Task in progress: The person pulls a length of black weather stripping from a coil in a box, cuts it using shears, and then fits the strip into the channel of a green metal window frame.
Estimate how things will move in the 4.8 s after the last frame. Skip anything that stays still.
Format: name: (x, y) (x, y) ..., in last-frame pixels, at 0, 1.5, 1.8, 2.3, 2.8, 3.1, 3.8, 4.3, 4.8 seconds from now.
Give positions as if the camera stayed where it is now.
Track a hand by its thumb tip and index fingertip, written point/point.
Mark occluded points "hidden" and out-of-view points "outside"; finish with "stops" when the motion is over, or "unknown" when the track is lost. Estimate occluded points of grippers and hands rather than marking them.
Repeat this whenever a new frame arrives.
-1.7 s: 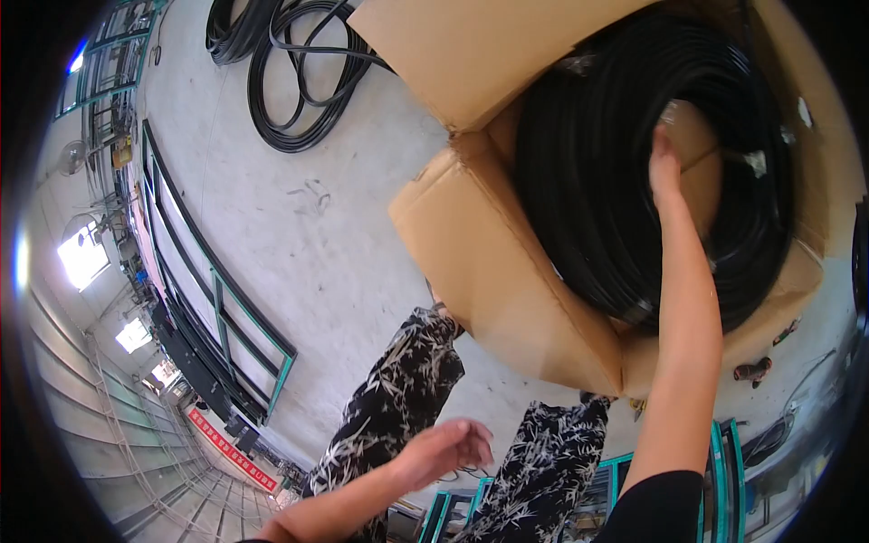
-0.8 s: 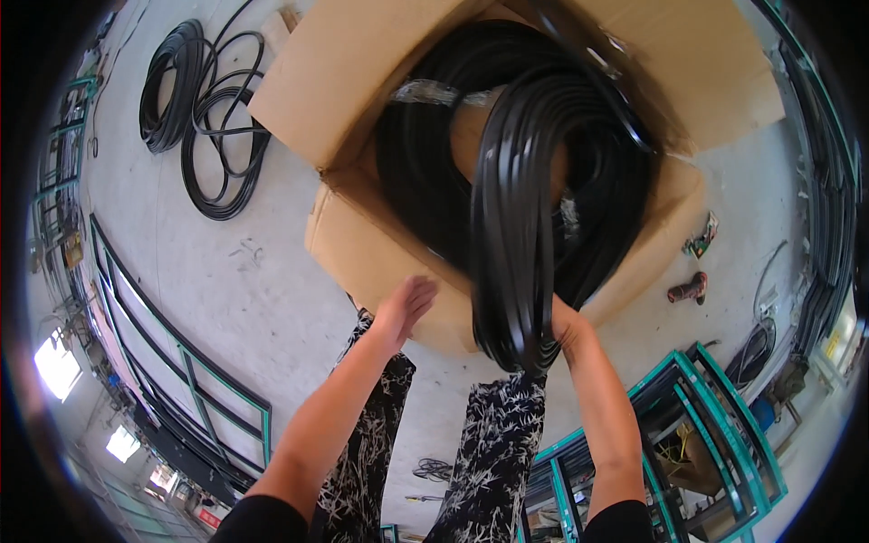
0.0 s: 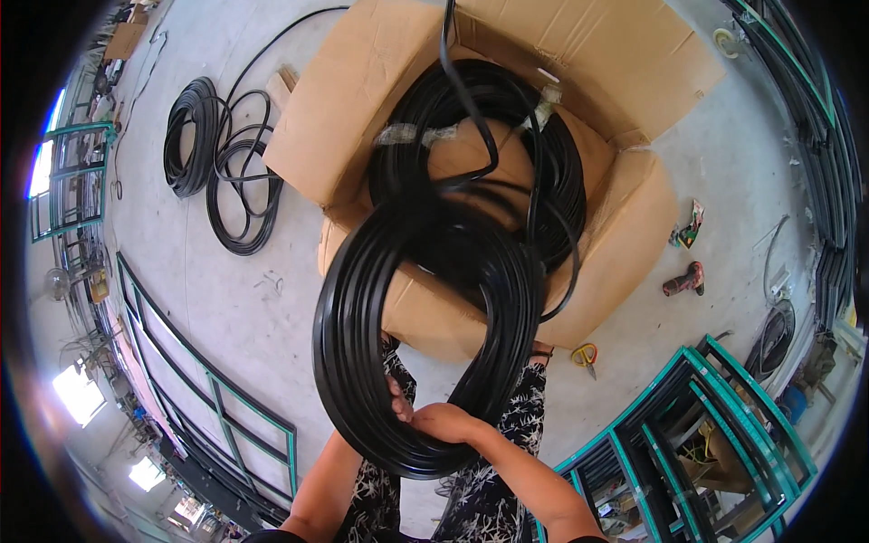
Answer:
coil of black weather stripping: (421, 333) (402, 377) (449, 392) (430, 385) (417, 380) (421, 387) (423, 377) (570, 359) (502, 200)
length of black weather strip: hidden hidden (633, 354) (530, 429) (484, 444) (442, 431) (573, 427) (629, 443) (580, 474)
left hand: (362, 378)/(391, 390) (400, 474)/(442, 480) (505, 524)/(523, 525) (437, 476)/(484, 474) (405, 466)/(441, 475) (397, 465)/(437, 482) (397, 444)/(440, 461) (693, 509)/(728, 506) (324, 227)/(372, 231)
right hand: (412, 424)/(413, 428) (432, 498)/(422, 493) (478, 533)/(479, 531) (451, 496)/(448, 498) (454, 478)/(442, 471) (458, 446)/(432, 430) (546, 416)/(566, 420) (583, 466)/(579, 469) (570, 478)/(585, 476)

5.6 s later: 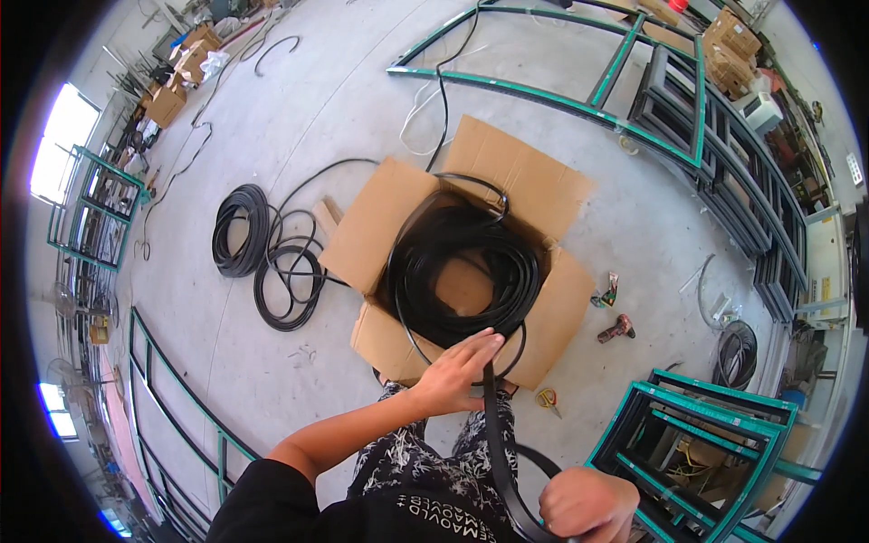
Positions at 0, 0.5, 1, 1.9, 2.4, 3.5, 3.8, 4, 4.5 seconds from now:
length of black weather strip: (500, 468) (711, 474) hidden outside outside outside outside stops
left hand: (498, 401)/(505, 352) (550, 329)/(550, 334) unknown

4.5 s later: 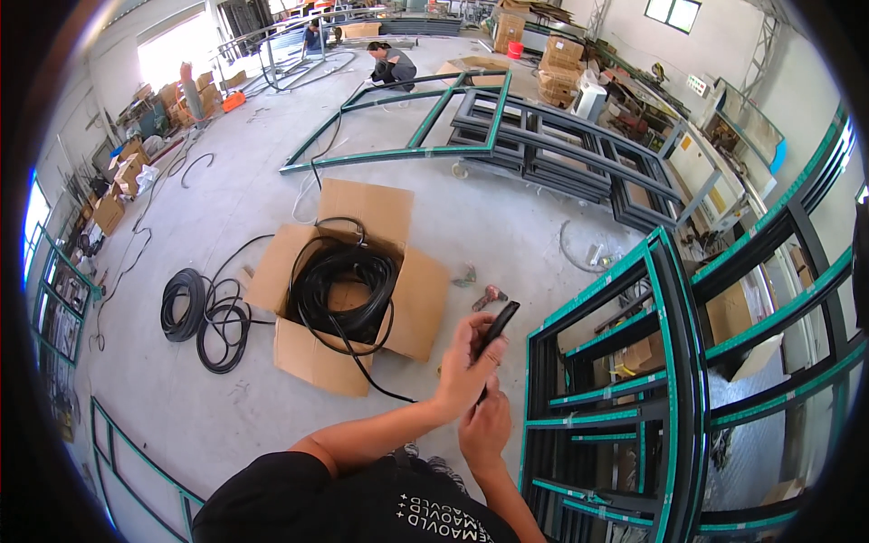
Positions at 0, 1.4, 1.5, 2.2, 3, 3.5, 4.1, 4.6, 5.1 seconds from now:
length of black weather strip: (489, 339) (467, 223) (472, 229) (383, 360) (319, 364) (366, 370) (439, 305) (461, 226) (474, 181)
red and orange handled shears: (450, 371) (450, 371) (450, 371) (450, 371) (450, 371) (455, 381) (479, 328) (496, 247) (514, 212)
yellow handled scissors: (449, 373) (449, 373) (449, 373) (449, 373) (462, 370) (467, 356) stops
left hand: (500, 343)/(494, 321) (470, 222)/(469, 229) (480, 228)/(477, 235) (385, 360)/(381, 363) (321, 362)/(318, 367) (368, 368)/(366, 373) (442, 305)/(440, 306) (463, 226)/(466, 229) (479, 183)/(484, 186)
right hand: (471, 400)/(492, 378) (521, 303)/(518, 306) (524, 313)/(521, 317) (468, 393)/(468, 394) (461, 372)/(463, 380) (450, 380)/(448, 388) (471, 340)/(471, 335) (489, 274)/(502, 261) (507, 243)/(522, 231)

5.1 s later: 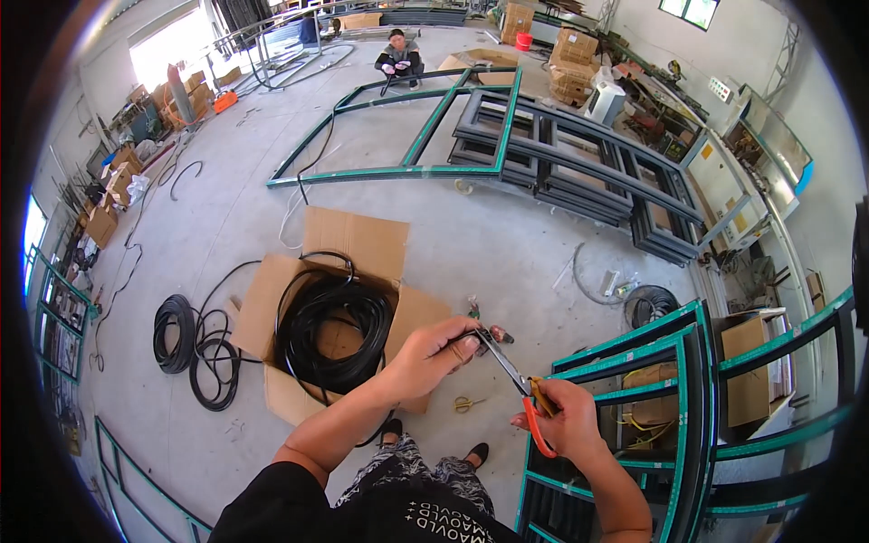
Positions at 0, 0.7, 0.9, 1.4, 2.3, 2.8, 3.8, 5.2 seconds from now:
length of black weather strip: (468, 335) (473, 328) (489, 313) (512, 314) (532, 316) (538, 329) (505, 362) (523, 319)
red and orange handled shears: (525, 390) (553, 389) (510, 390) (506, 391) (504, 372) (520, 353) (550, 342) (504, 421)
left hand: (475, 343)/(483, 339) (475, 333)/(494, 338) (487, 311)/(510, 325) (511, 300)/(534, 314) (520, 319)/(528, 331) (533, 324)/(535, 339) (542, 336)/(544, 348) (530, 305)/(537, 322)
right hand: (510, 423)/(534, 397) (532, 406)/(547, 380) (484, 400)/(506, 383) (482, 394)/(499, 386) (486, 369)/(498, 372) (547, 360)/(551, 348) (561, 349)/(573, 335) (514, 425)/(525, 403)

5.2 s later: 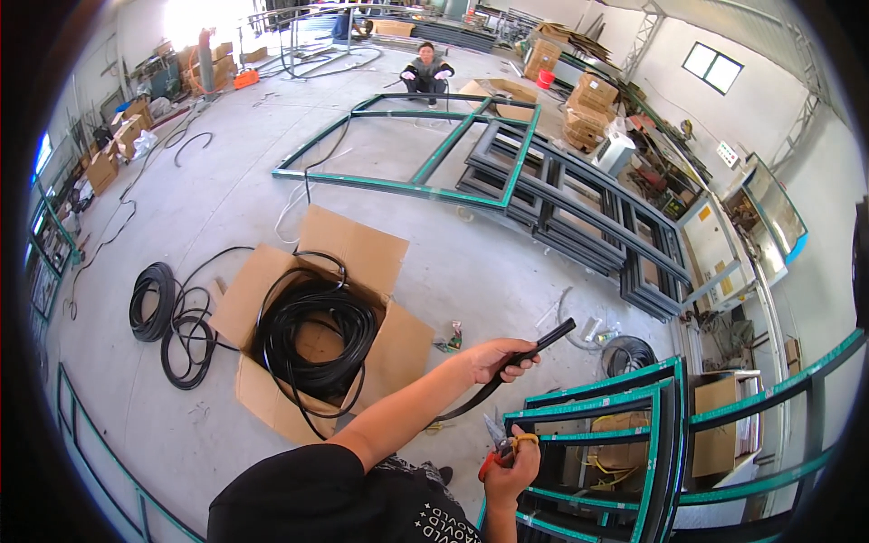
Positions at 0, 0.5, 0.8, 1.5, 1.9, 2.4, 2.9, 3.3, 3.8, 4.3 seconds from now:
length of black weather strip: (523, 356) (521, 352) (520, 354) (509, 345) (503, 344) (495, 360) (428, 337) (466, 353) (556, 385) (621, 407)
red and orange handled shears: (501, 448) (503, 456) (501, 456) (491, 452) (491, 456) (551, 421) (488, 397) (479, 436) (546, 464) (565, 502)
left hand: (532, 344)/(535, 360) (530, 339)/(532, 355) (531, 342)/(532, 357) (515, 338)/(518, 351) (510, 333)/(510, 349) (506, 351)/(485, 367) (438, 322)/(430, 345) (474, 339)/(476, 356) (559, 387)/(558, 389) (618, 410)/(615, 405)
right hand: (502, 453)/(517, 433) (495, 461)/(511, 450) (492, 460)/(509, 448) (484, 455)/(499, 443) (481, 451)/(494, 447) (532, 416)/(540, 415) (468, 390)/(472, 393) (462, 426)/(464, 430) (532, 461)/(536, 463) (553, 502)/(557, 505)

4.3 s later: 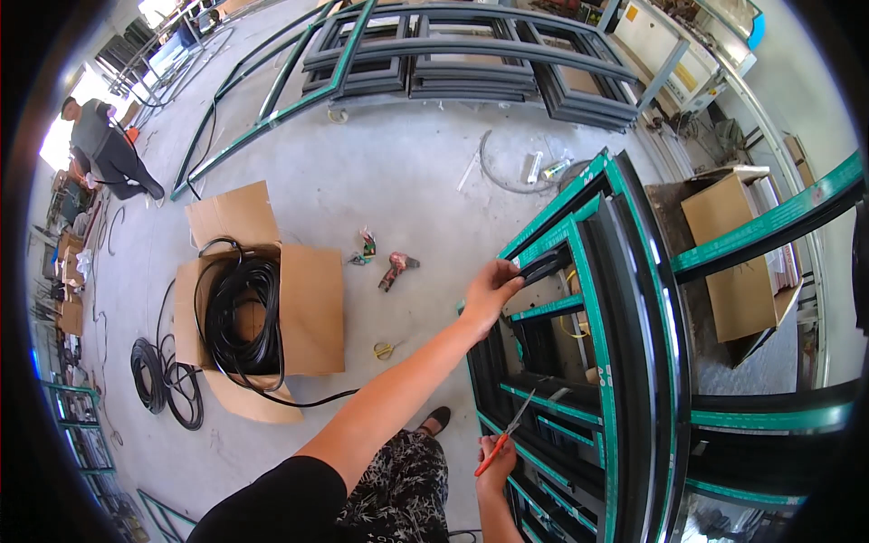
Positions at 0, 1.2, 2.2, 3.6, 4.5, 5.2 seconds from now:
length of black weather strip: (527, 273) (481, 334) (236, 322) (213, 337) (211, 326) (211, 316)
red and orange handled shears: (505, 434) (486, 444) (322, 370) (225, 395) (222, 398) (223, 379)
left hand: (522, 280)/(517, 272) (502, 333)/(502, 326) (229, 313)/(234, 317) (118, 148)/(117, 147) (154, 116)/(160, 108) (143, 142)/(147, 138)
right hand: (484, 437)/(494, 440) (466, 444)/(468, 445) (310, 387)/(318, 372) (221, 385)/(223, 397) (218, 392)/(224, 401) (219, 377)/(224, 383)

